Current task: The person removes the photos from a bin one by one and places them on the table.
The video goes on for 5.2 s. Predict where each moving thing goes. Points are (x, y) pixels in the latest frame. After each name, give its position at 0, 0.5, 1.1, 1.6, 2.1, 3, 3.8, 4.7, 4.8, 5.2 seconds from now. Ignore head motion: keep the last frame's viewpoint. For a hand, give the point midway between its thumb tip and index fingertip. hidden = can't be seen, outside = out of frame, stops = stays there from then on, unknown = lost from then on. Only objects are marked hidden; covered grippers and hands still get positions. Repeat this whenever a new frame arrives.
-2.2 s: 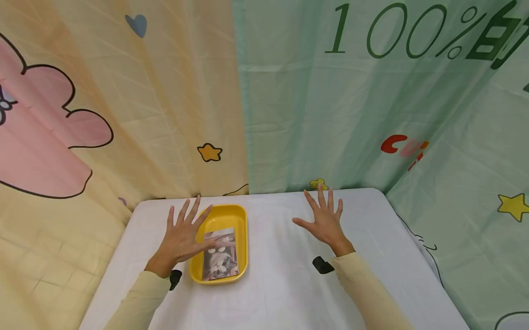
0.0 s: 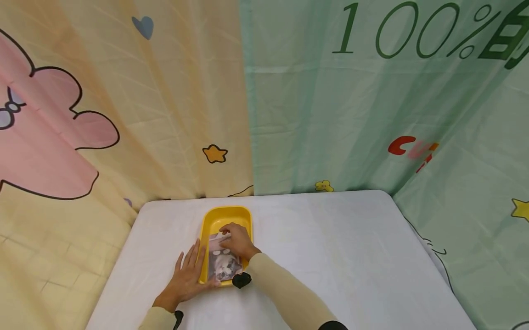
mauve-toned photo of a fluffy pet: (224, 258) (224, 258) (223, 257) (223, 257) (223, 258) (230, 243) (277, 226) (275, 235) stops
right hand: (217, 240) (219, 243) (220, 245) (219, 241) (219, 242) (235, 223) (281, 209) (272, 212) (267, 212) (243, 220)

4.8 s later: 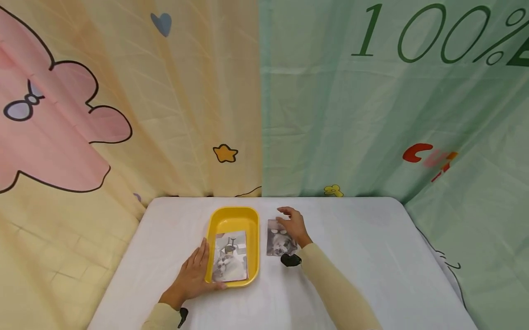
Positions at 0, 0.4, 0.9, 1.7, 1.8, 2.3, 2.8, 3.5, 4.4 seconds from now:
pale photo of a white cat with a hat: (230, 256) (230, 256) (230, 256) (228, 256) (228, 257) (227, 257) (228, 259) (242, 242) (317, 238)
right hand: (275, 215) (251, 221) (229, 231) (228, 241) (228, 241) (226, 239) (225, 240) (246, 221) (314, 218)

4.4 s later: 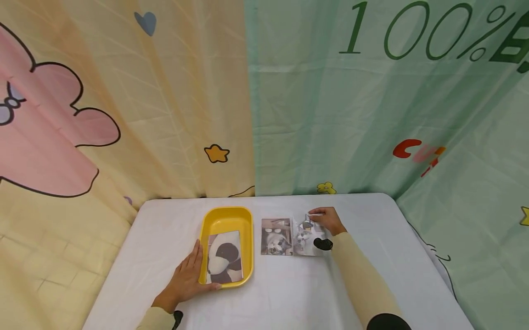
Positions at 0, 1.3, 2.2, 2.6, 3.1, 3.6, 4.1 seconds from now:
right hand: (308, 216) (252, 226) (220, 235) (223, 236) (223, 238) (221, 236) (221, 234)

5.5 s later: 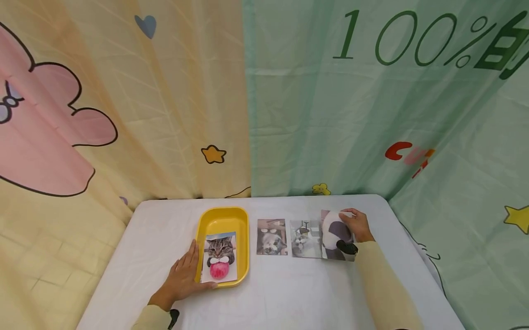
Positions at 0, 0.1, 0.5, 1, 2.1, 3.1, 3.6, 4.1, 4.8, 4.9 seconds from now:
black and white panda photo: (338, 236) (341, 238) (342, 245) stops
right hand: (339, 215) (342, 218) (343, 225) (343, 220) (266, 225) (214, 240) (216, 244) (214, 242) (215, 238) (215, 238)

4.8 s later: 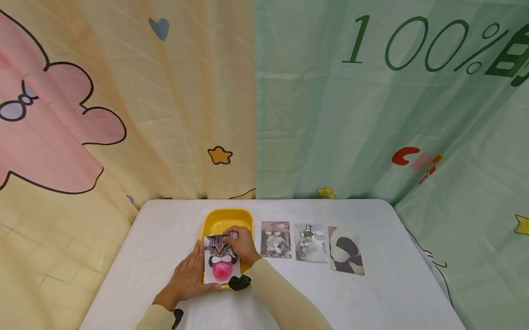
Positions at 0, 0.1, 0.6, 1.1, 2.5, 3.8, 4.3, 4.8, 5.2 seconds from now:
photo of a tabby cat with a pink ball: (222, 259) (223, 259) (223, 259) (226, 257) (277, 289) stops
right hand: (220, 239) (219, 238) (219, 239) (225, 235) (278, 266) (245, 240) (223, 238) (221, 241) (221, 245)

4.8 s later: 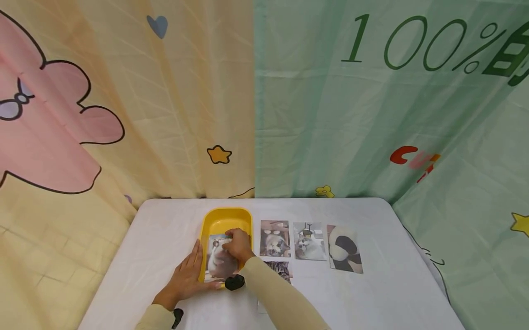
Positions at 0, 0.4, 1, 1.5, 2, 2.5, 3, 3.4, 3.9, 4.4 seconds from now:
photo of a white hamster: (222, 258) (221, 258) (222, 258) (220, 259) (233, 247) (276, 259) (315, 287) stops
right hand: (221, 240) (221, 244) (219, 244) (218, 241) (235, 226) (277, 238) (313, 264) (315, 268) (312, 257) (265, 237)

